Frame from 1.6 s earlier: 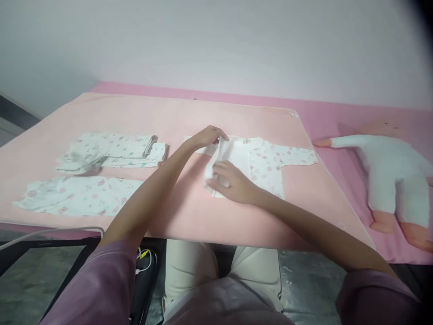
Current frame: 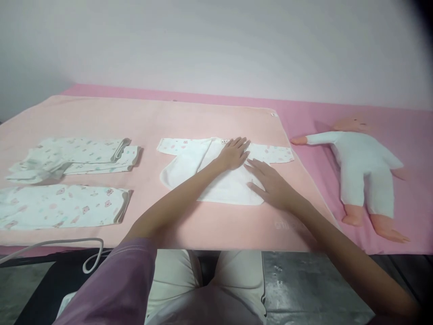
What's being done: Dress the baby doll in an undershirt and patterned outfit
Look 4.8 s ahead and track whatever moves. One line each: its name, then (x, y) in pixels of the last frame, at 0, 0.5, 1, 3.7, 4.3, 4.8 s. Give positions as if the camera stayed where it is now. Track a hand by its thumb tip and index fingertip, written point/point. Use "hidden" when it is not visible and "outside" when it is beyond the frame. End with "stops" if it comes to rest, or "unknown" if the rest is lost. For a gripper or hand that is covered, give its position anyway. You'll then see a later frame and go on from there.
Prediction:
white patterned baby shirt: (229, 178) (227, 173) (228, 171) (224, 163) stops
dark smartphone: hidden hidden hidden outside (193, 253) (206, 251)
left hand: (249, 152)/(252, 143) (198, 145)/(192, 136) (189, 149)/(183, 142) outside (203, 257)/(185, 241) (215, 259)/(199, 237)
right hand: (249, 185)/(243, 167) (265, 154)/(269, 143) (259, 147)/(273, 149) (214, 296)/(215, 308) (201, 250)/(204, 234) (214, 243)/(211, 241)

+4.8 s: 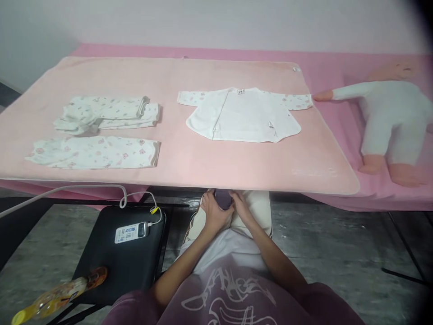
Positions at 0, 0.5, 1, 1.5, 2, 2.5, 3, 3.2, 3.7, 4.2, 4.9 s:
dark smartphone: (223, 199) (230, 199) stops
left hand: (231, 205)/(216, 189) (221, 192)/(228, 188) (224, 193)/(226, 187) (223, 194)/(227, 188) (224, 195)/(228, 188) (225, 194)/(228, 188) (223, 194)/(229, 190) (225, 194)/(230, 190) (232, 200)/(228, 186) (226, 198)/(229, 190) (231, 196)/(230, 190)
right hand: (230, 192)/(227, 192) (232, 197)/(233, 186) (230, 197)/(233, 187) (227, 197)/(234, 187) (237, 195)/(234, 183) (238, 195)/(234, 183) (230, 205)/(234, 185) (236, 201)/(234, 186) (237, 199)/(234, 187) (236, 198)/(234, 186) (237, 200)/(236, 183)

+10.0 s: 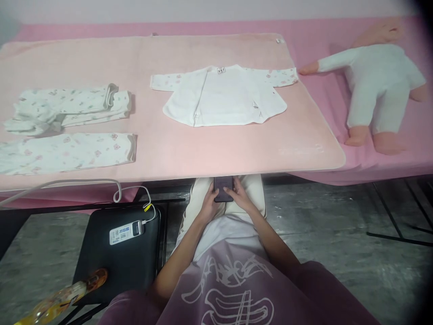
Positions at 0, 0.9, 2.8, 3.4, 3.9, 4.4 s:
baby doll: (380, 71) (380, 71) (380, 71) (380, 71) (347, 78) (267, 66)
dark smartphone: (223, 189) (224, 189) hidden (130, 253) (130, 253) hidden

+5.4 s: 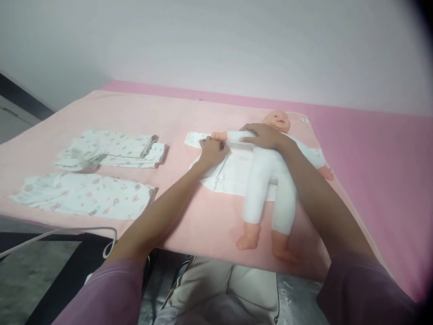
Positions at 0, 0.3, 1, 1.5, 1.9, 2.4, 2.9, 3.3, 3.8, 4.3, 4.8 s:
white patterned baby shirt: (238, 170) (238, 169) (239, 169) (269, 172) (217, 163) (267, 179) (262, 170) (270, 172) (270, 171) (269, 162) (269, 160)
baby doll: (273, 162) (273, 160) (269, 159) (246, 154) (248, 154) (242, 153) (235, 152) (239, 152) (245, 157) stops
left hand: (226, 146)/(222, 149) (216, 135)/(216, 140) (229, 132)/(233, 140) (230, 130)/(230, 128) (250, 120)/(247, 109) (289, 142)/(284, 136) (273, 150)/(267, 144) (280, 140)/(276, 134) (248, 127)/(257, 125) (200, 144)/(200, 138) (203, 144)/(200, 139)
right hand: (242, 139)/(239, 134) (246, 140)/(244, 136) (291, 150)/(288, 136) (265, 142)/(264, 131) (264, 167)/(266, 166) (269, 158)/(275, 155) (289, 146)/(293, 150) (290, 146)/(298, 151) (266, 141)/(269, 147) (314, 151)/(319, 151) (320, 148)/(321, 154)

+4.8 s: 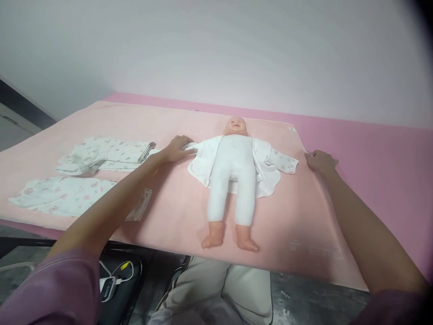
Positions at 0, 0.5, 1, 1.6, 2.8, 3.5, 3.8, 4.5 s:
white patterned baby shirt: (258, 165) (260, 165) (260, 168) (232, 153) (236, 166) (237, 165) (236, 161) (235, 154)
left hand: (198, 151)/(195, 146) (190, 145)/(187, 147) (199, 159)/(189, 157) (231, 175)/(228, 169) (230, 140)/(223, 143) (240, 133)/(229, 136) (231, 140)/(226, 141) (206, 161)/(204, 169)
right hand: (306, 155)/(308, 159) (279, 159)/(285, 161) (278, 172)/(288, 171) (242, 180)/(243, 177) (241, 140)/(248, 149) (243, 142)/(248, 141) (244, 139)/(248, 133) (258, 165)/(263, 175)

